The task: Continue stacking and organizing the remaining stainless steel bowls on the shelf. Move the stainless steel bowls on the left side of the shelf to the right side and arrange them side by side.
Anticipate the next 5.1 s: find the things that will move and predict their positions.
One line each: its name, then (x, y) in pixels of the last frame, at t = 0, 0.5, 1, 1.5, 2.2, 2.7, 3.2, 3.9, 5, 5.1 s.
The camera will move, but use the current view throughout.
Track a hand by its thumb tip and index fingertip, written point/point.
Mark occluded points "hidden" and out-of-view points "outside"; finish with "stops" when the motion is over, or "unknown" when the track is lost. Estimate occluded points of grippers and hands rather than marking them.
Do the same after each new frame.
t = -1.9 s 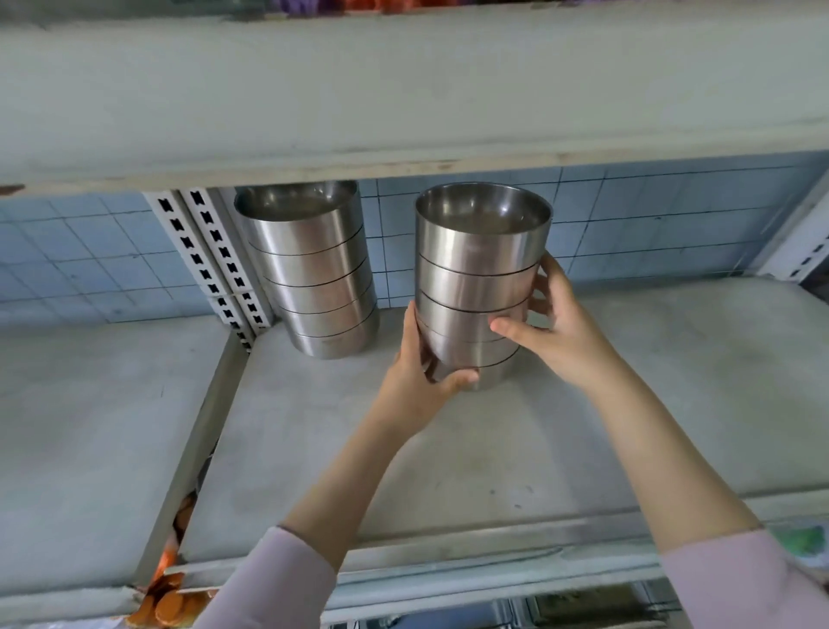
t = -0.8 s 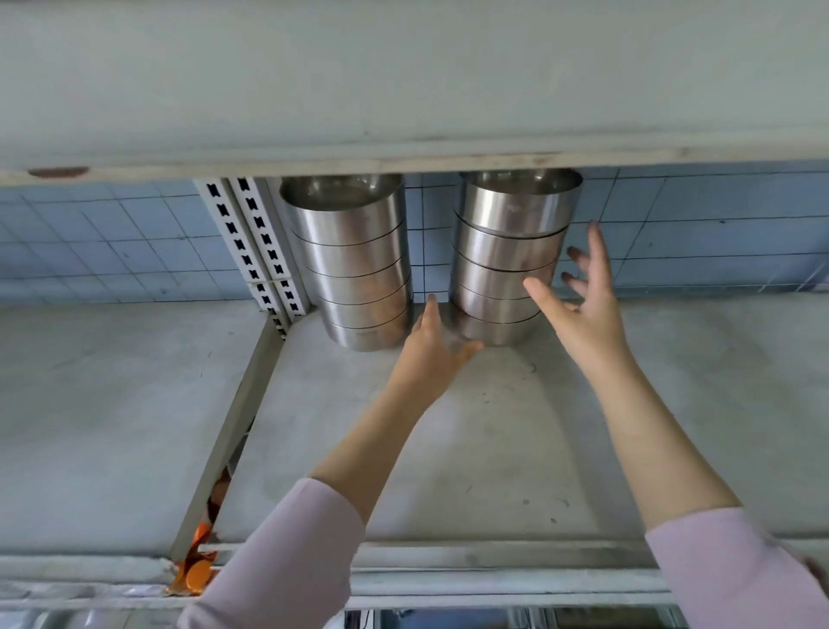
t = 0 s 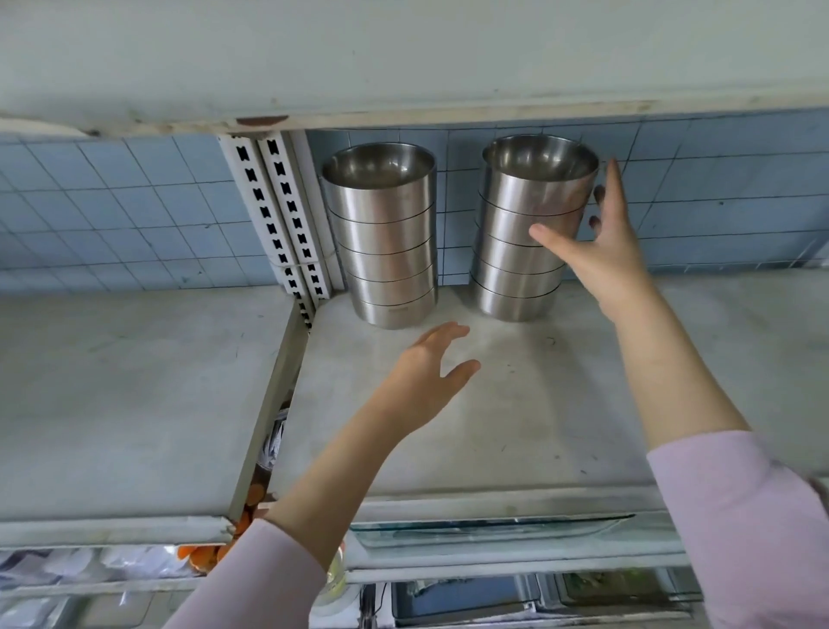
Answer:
stack of small steel bowls: hidden outside outside outside outside outside outside outside (471, 396) (531, 374)
left hand: (474, 361)/(467, 326) (32, 515)/(30, 458) outside outside outside outside outside outside (446, 490)/(438, 366) (513, 462)/(491, 350)
right hand: (531, 228)/(609, 163) (195, 442)/(209, 387) outside outside outside outside outside outside (483, 484)/(541, 409) (549, 453)/(587, 379)

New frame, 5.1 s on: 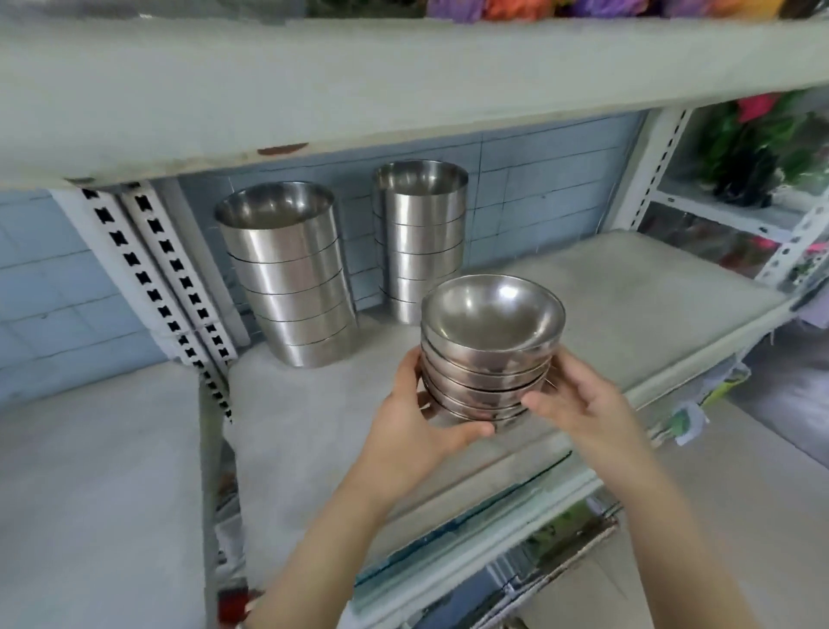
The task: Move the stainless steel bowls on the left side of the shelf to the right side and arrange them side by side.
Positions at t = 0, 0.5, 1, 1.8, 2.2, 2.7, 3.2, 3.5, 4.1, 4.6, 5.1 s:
stack of small steel bowls: (487, 350) (540, 289) (521, 251) (501, 244) stops
left hand: (496, 430)/(441, 345) (551, 353)/(494, 312) (532, 296)/(485, 271) (512, 274)/(466, 259) (525, 323)/(503, 303) outside unknown
right hand: (521, 410)/(522, 343) (575, 320)/(555, 287) (544, 273)/(532, 237) (524, 267)/(513, 237) (556, 284)/(549, 258) outside/(223, 557) unknown

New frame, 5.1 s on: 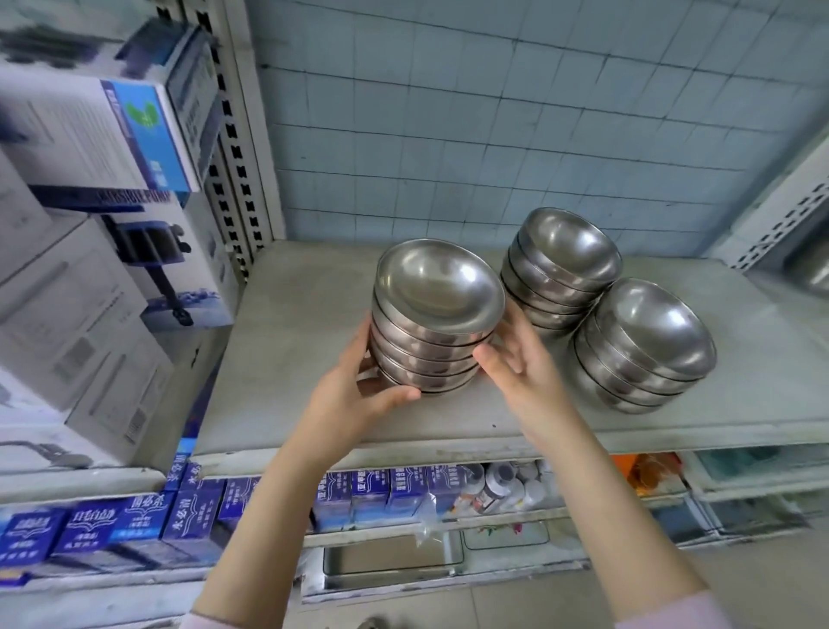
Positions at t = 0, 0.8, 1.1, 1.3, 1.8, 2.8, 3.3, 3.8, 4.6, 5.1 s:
stack of five shallow steel bowls: (433, 315) outside outside outside outside outside outside outside outside hidden
left hand: (422, 393)/(388, 315) outside outside outside outside outside outside outside outside outside
right hand: (465, 346)/(484, 293) outside outside outside outside outside outside outside outside outside

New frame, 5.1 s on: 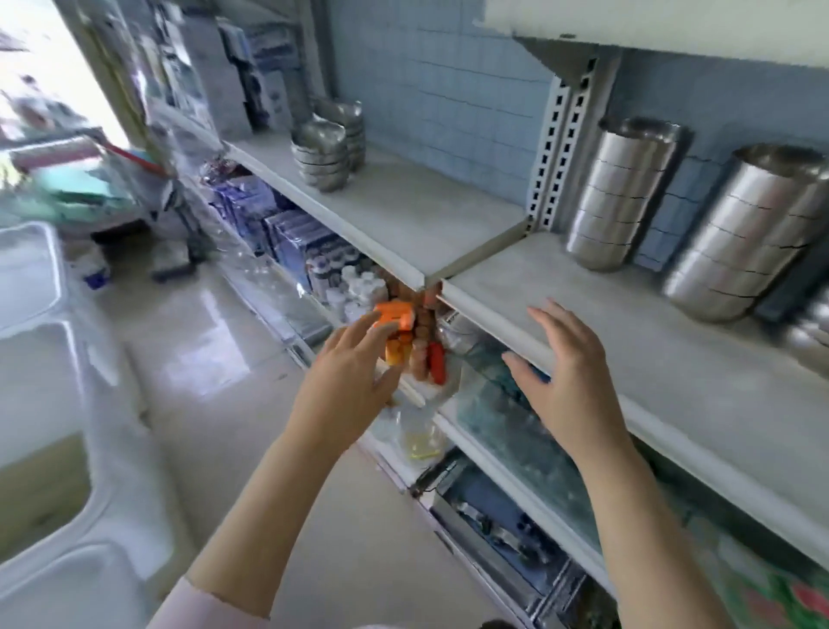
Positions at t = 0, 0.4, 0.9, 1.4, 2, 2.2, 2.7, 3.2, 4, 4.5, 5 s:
stack of five shallow steel bowls: (339, 127) (339, 127) (339, 127) (339, 127) (339, 127) (339, 127) (339, 127) (339, 127) (320, 150) (318, 148) (294, 136)
stack of four shallow steel bowls: (321, 156) (321, 156) (321, 156) (321, 156) (317, 152) (332, 154) (380, 153) stops
left hand: (401, 363)/(394, 323) (268, 314)/(259, 282) (273, 196)/(263, 174) (301, 155)/(289, 136) (295, 158)/(300, 139) (313, 163)/(318, 142) (362, 164)/(371, 151) (326, 154)/(322, 131) (295, 166)/(311, 148) (296, 168)/(312, 151) (271, 164)/(296, 140)
right hand: (508, 356)/(526, 313) (366, 275)/(378, 241) (340, 165)/(350, 144) (312, 150)/(345, 130) (303, 143)/(340, 133) (313, 140)/(361, 142) (369, 148)/(409, 147) (347, 155)/(359, 152) (294, 154)/(331, 132) (300, 155)/(325, 139) (274, 143)/(307, 129)

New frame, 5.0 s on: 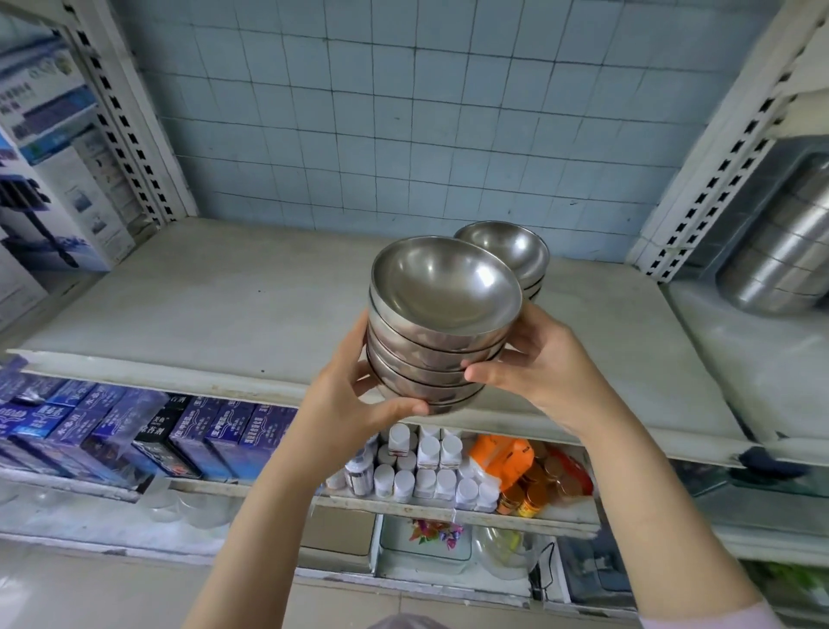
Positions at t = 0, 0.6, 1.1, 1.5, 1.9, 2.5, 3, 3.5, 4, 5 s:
stack of five shallow steel bowls: (439, 323) outside outside outside outside outside outside outside hidden hidden
left hand: (430, 410)/(391, 318) outside outside outside outside outside outside outside outside (543, 377)/(493, 336)
right hand: (463, 375)/(473, 301) outside outside outside outside outside outside outside outside (564, 304)/(569, 247)

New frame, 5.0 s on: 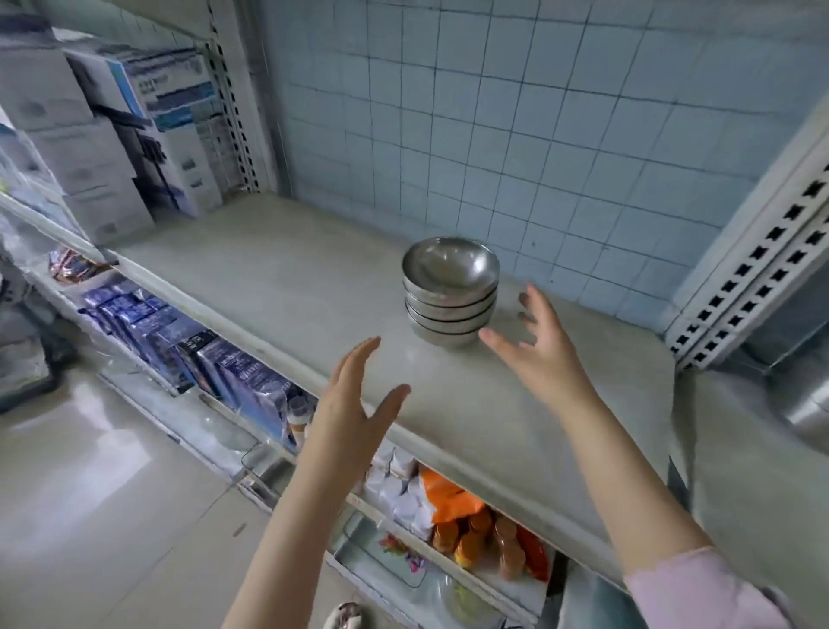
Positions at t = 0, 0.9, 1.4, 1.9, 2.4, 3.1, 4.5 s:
stack of four shallow steel bowls: (449, 291) (454, 291) (452, 291) (452, 287) (451, 287) (455, 292) outside
left hand: (409, 387)/(381, 334) (426, 336)/(423, 289) (428, 336)/(425, 285) (430, 328)/(424, 280) (432, 334)/(425, 280) (428, 342)/(425, 284) outside
right hand: (478, 331)/(524, 280) (452, 335)/(482, 298) (452, 335)/(476, 299) (442, 318)/(487, 275) (453, 306)/(496, 265) (455, 332)/(480, 296) unknown

